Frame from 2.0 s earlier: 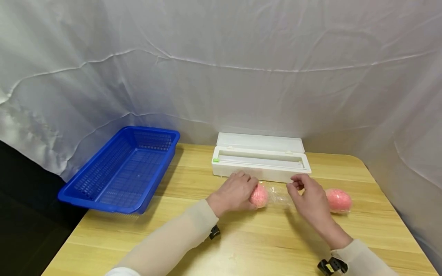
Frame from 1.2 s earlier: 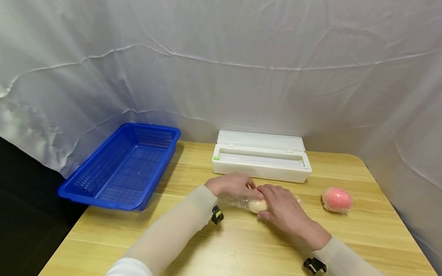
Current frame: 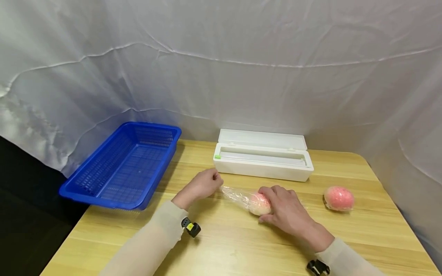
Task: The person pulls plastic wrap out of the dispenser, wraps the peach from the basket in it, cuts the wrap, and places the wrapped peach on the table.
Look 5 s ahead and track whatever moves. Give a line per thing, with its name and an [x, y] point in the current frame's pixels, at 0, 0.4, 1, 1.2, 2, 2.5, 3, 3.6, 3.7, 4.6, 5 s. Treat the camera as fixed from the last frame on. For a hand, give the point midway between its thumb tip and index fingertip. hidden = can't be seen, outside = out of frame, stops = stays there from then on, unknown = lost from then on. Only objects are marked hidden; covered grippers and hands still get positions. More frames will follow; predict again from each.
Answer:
pink and cream peach: [260, 204] [259, 205] [254, 201] [253, 197] [234, 188] [241, 191] [241, 193] [241, 195] [241, 196] [249, 194] [254, 193]
clear plastic wrap sheet: [238, 197] [244, 207] [233, 209] [233, 206] [259, 180] [266, 186] [267, 189] [268, 192] [268, 191] [266, 176] [268, 173]
left hand: [224, 184] [260, 197] [262, 198] [262, 198] [241, 189] [246, 192] [245, 193] [246, 196] [246, 196] [252, 195] [256, 190]
right hand: [260, 206] [262, 207] [259, 203] [260, 200] [297, 182] [286, 182] [287, 178] [275, 182] [279, 181] [282, 164] [283, 154]

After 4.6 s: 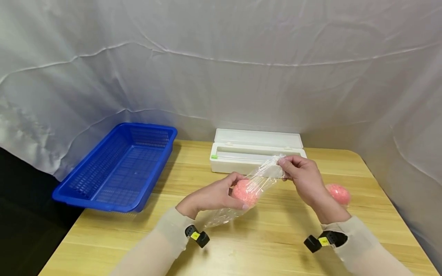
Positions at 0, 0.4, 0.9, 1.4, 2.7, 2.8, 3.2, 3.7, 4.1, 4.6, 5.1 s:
pink and cream peach: [246, 193] [251, 192] [253, 189] [254, 193] [257, 199] [259, 199] [261, 198] [263, 201] [259, 190] [255, 185] [251, 186]
clear plastic wrap sheet: [263, 176] [265, 172] [268, 169] [268, 174] [269, 183] [269, 185] [267, 183] [270, 187] [258, 172] [253, 167] [249, 165]
left hand: [249, 194] [253, 190] [258, 187] [260, 192] [257, 200] [258, 200] [259, 198] [258, 201] [252, 191] [262, 185] [261, 176]
right hand: [279, 163] [279, 153] [255, 171] [255, 172] [269, 169] [266, 172] [261, 178] [259, 184] [259, 178] [255, 173] [258, 171]

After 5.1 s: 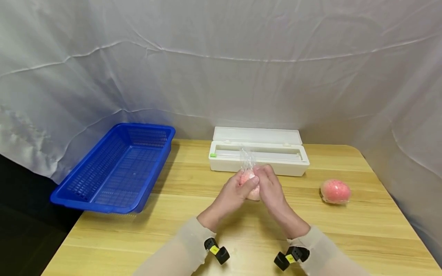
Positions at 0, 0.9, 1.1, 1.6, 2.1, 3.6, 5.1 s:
pink and cream peach: [250, 184] [250, 181] [250, 181] [247, 179] [245, 179] [258, 173] [253, 175]
left hand: [260, 174] [251, 167] [252, 167] [249, 164] [246, 165] [252, 173] [256, 172]
right hand: [257, 169] [257, 169] [257, 168] [249, 174] [248, 181] [263, 161] [256, 165]

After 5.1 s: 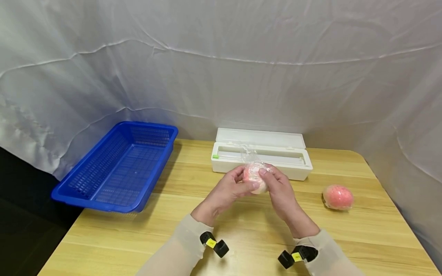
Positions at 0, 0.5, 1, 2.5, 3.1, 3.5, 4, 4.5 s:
pink and cream peach: [256, 178] [254, 180] [253, 184] [249, 180] [247, 183] [248, 176] [246, 174] [245, 172]
clear plastic wrap sheet: [251, 160] [249, 160] [247, 164] [241, 162] [242, 163] [246, 161] [246, 163] [242, 154]
left hand: [259, 175] [258, 174] [253, 171] [248, 166] stops
right hand: [259, 168] [259, 169] [257, 171] [254, 166] [253, 170] [253, 170] [249, 175] [253, 171]

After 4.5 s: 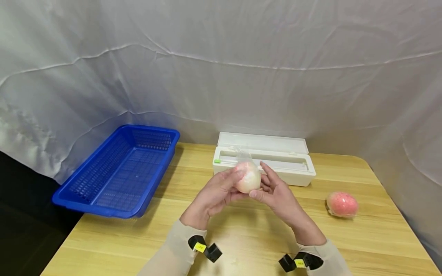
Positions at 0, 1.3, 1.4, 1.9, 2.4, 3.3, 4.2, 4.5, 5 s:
pink and cream peach: [247, 177] [251, 179] [249, 178] [247, 180] [244, 180] [244, 184] [252, 188] [254, 189] [261, 194]
clear plastic wrap sheet: [244, 159] [268, 163] [267, 163] [270, 169] [270, 173] [269, 169] [273, 180] stops
left hand: [248, 172] [251, 174] [251, 175] [248, 176] [248, 178] [248, 184] [254, 188] [257, 188] [265, 194]
right hand: [255, 176] [266, 173] [271, 170] [292, 164] [287, 168] [294, 164] [285, 168] [279, 163] [273, 172]

